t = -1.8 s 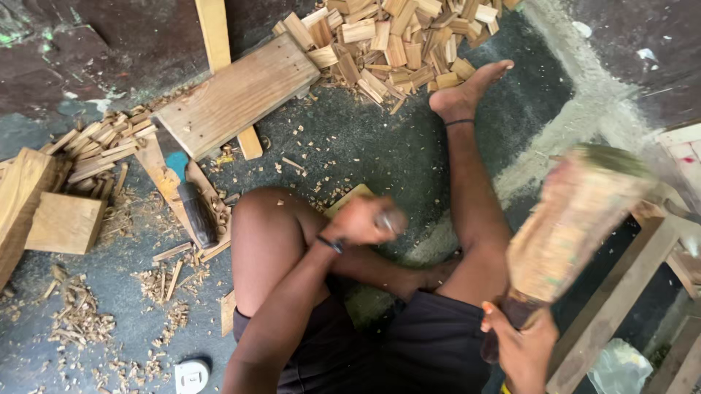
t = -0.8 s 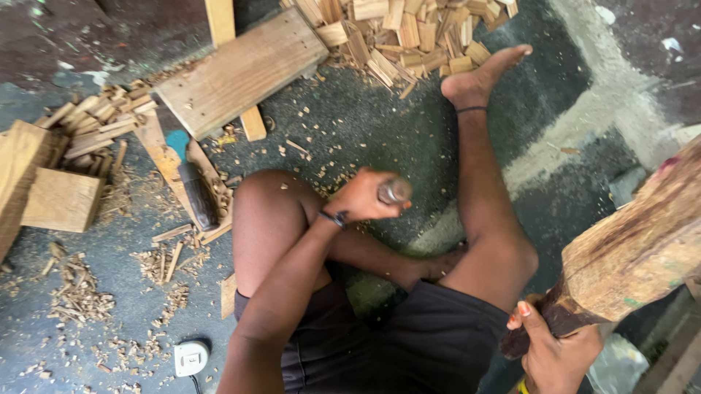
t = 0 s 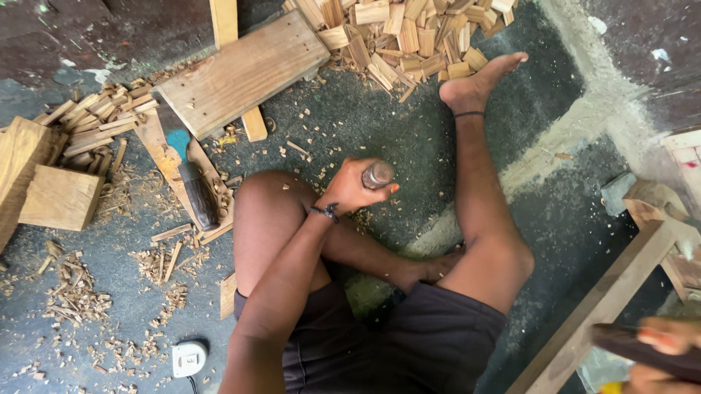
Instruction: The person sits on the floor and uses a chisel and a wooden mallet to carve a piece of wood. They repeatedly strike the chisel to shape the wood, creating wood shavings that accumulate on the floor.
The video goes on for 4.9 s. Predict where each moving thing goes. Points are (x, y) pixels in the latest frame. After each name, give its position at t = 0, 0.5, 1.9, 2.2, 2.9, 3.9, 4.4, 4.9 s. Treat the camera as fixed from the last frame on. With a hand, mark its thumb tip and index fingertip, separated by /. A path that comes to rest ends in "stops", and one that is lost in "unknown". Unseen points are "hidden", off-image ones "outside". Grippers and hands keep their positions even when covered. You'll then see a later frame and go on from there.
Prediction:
wooden mallet with dark handle: (652, 350) (427, 188) (589, 251) (588, 243) (565, 251) (452, 135) (588, 177) (450, 155)
chisel with metal-capped handle: (376, 177) (379, 184) (387, 142) (395, 140) (415, 151) (414, 141) (416, 151) (409, 154)
left hand: (395, 191)/(385, 179) (396, 203)/(392, 188) (404, 153)/(392, 145) (413, 153)/(404, 136) (427, 163)/(414, 145) (423, 162)/(411, 150) (421, 170)/(409, 164) (416, 168)/(405, 159)
right hand: (592, 298)/(607, 294) (453, 266)/(473, 260) (528, 260)/(553, 243) (538, 253)/(552, 246) (482, 58)/(513, 59) (455, 170)/(473, 155) (514, 70)/(514, 60) (453, 193)/(464, 197)

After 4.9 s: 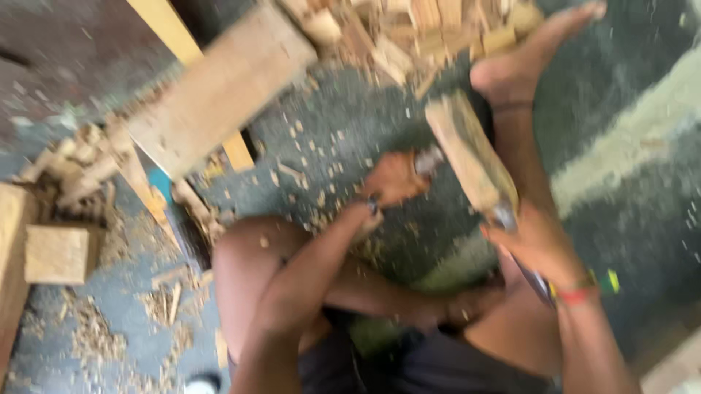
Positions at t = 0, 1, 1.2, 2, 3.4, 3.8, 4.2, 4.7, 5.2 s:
wooden mallet with dark handle: (478, 170) (625, 257) (625, 233) (638, 263) (485, 175) (530, 251) (608, 295) (576, 278) (578, 275)
chisel with metal-capped handle: (427, 161) (417, 159) (414, 151) (446, 166) (438, 172) (422, 159) (389, 128) (397, 207) (355, 184)
left hand: (435, 181)/(423, 164) (430, 171)/(415, 149) (425, 168)/(408, 149) (454, 193)/(445, 171) (446, 199)/(436, 188) (433, 186)/(431, 181) (402, 153)/(394, 123) (427, 226)/(423, 211) (391, 203)/(376, 193)
right hand: (477, 223)/(494, 224) (583, 313)/(604, 306) (586, 296)/(605, 290) (519, 34)/(580, 17) (489, 229)/(502, 222) (528, 311)/(541, 301) (575, 350)/(579, 339) (541, 332)/(552, 316) (544, 326)/(553, 313)

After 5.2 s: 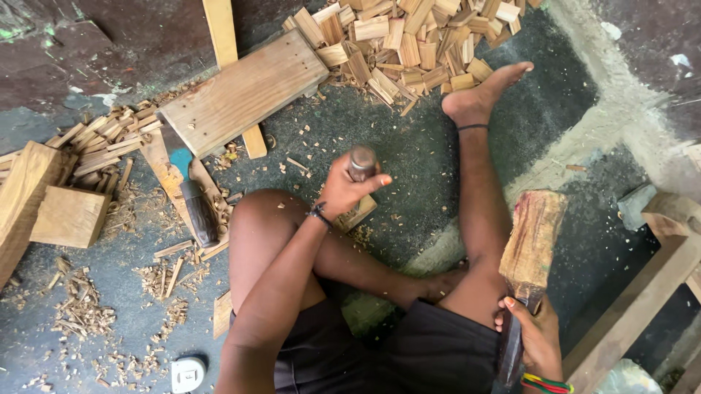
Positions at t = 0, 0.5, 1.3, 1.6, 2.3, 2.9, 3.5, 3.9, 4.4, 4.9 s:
wooden mallet with dark handle: (530, 254) (537, 255) (541, 254) (538, 253) (531, 246) (580, 285) (661, 339) (574, 270) (456, 176) (557, 250)
chisel with metal-capped handle: (360, 164) (362, 169) (384, 189) (393, 203) (388, 196) (371, 160) (383, 173) (392, 180) (379, 191) (355, 181)
left hand: (388, 180)/(376, 173) (385, 189)/(373, 178) (403, 212)/(386, 195) (408, 225)/(392, 202) (405, 216)/(389, 197) (391, 179)/(381, 159) (397, 191)/(390, 171) (403, 200)/(393, 179) (388, 201)/(388, 186) (378, 188)/(364, 180)
right hand: (509, 299)/(514, 290) (517, 298)/(518, 292) (517, 297)/(522, 289) (516, 297)/(522, 287) (510, 292)/(519, 285) (526, 326)/(537, 311) (536, 77)/(520, 64) (509, 57)/(536, 60) (454, 238)/(488, 221) (501, 298)/(529, 281)

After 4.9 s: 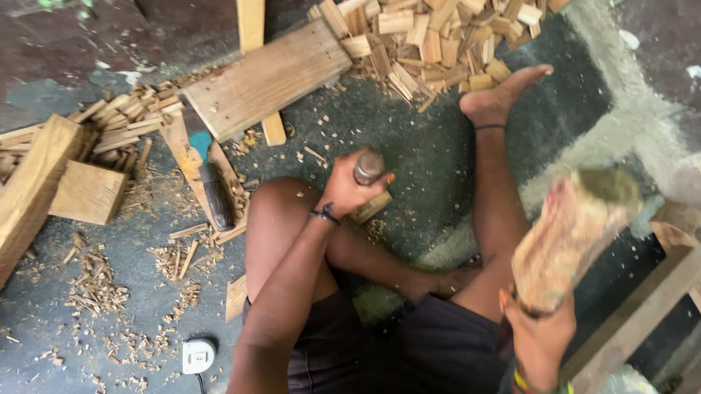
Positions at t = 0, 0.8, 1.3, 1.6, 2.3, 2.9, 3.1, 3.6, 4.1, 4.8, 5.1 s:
wooden mallet with dark handle: (564, 246) (534, 281) (535, 279) (531, 277) (548, 282) (667, 300) (663, 298) (655, 298) (632, 262) (512, 162) (652, 260)
chisel with metal-capped handle: (368, 170) (395, 180) (399, 184) (410, 192) (398, 169) (390, 180) (392, 179) (388, 169) (398, 166) (381, 174) (384, 176)
left hand: (391, 178)/(377, 169) (412, 196)/(398, 183) (411, 199)/(402, 182) (415, 210)/(414, 193) (410, 188)/(407, 165) (403, 191)/(395, 178) (404, 194)/(398, 181) (402, 190)/(398, 175) (408, 182)/(401, 165) (397, 179)/(389, 164) (394, 187)/(391, 171)
right hand: (506, 291)/(534, 275) (500, 327)/(511, 320) (501, 324)/(512, 320) (498, 321)/(510, 315) (505, 318)/(525, 308) (643, 287)/(685, 284) (630, 288)/(690, 285) (625, 284)/(682, 279) (667, 268)/(685, 243) (476, 228)/(515, 206) (568, 257)/(647, 236)

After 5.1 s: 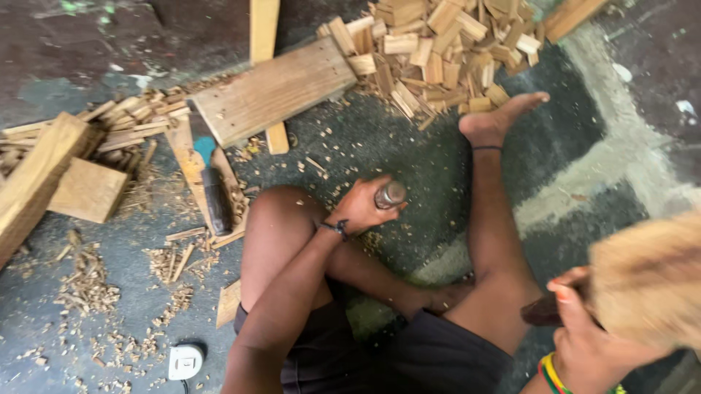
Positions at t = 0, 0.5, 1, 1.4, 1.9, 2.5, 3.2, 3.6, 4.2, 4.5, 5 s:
wooden mallet with dark handle: (641, 285) (455, 202) (493, 320) (521, 341) (459, 310) (471, 321) (494, 321) (501, 321) (505, 324) stops
chisel with metal-capped handle: (389, 196) (388, 198) (382, 181) (374, 189) (398, 206) (413, 191) (403, 198) (391, 192) (405, 197) (417, 199) (425, 208)
left hand: (398, 206)/(396, 191) (400, 214)/(398, 198) (397, 191)/(387, 180) (398, 196)/(386, 185) (414, 220)/(407, 207) (426, 210)/(417, 196) (424, 209)/(406, 198) (416, 197)/(400, 181) (424, 211)/(410, 196) (426, 215)/(419, 196) (428, 225)/(430, 209)
right hand: (563, 279)/(636, 262) (463, 262)/(489, 243) (470, 358)/(500, 340) (486, 375)/(496, 361) (457, 361)/(485, 335) (469, 375)/(493, 332) (490, 371)/(503, 348) (490, 371)/(501, 347) (493, 372)/(499, 354) (493, 372)/(497, 356) (496, 372)/(497, 359)

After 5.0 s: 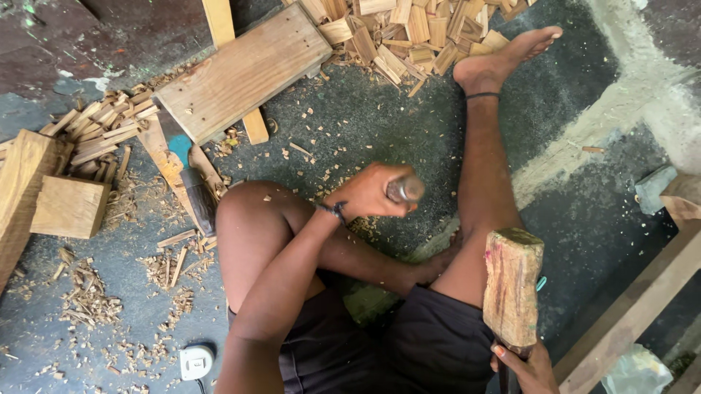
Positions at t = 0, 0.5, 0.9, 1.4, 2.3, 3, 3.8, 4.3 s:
wooden mallet with dark handle: (513, 295) (514, 291) (510, 289) (590, 299) (442, 179) (639, 271) (669, 299) (697, 259)
chisel with metal-capped handle: (404, 190) (388, 164) (398, 175) (396, 170) (396, 176) (368, 137) (382, 151) (411, 172)
left hand: (408, 208)/(410, 191) (403, 184)/(392, 170) (409, 193)/(400, 175) (410, 189)/(398, 173) (414, 194)/(412, 166) (387, 159)/(374, 147) (400, 168)/(392, 155) (418, 190)/(414, 172)
right hand: (498, 346)/(500, 332) (500, 341)/(506, 325) (488, 336)/(524, 306) (519, 332)/(577, 317) (448, 237)/(495, 181) (573, 275)/(667, 264) (557, 42)/(558, 40) (559, 40)/(553, 39)

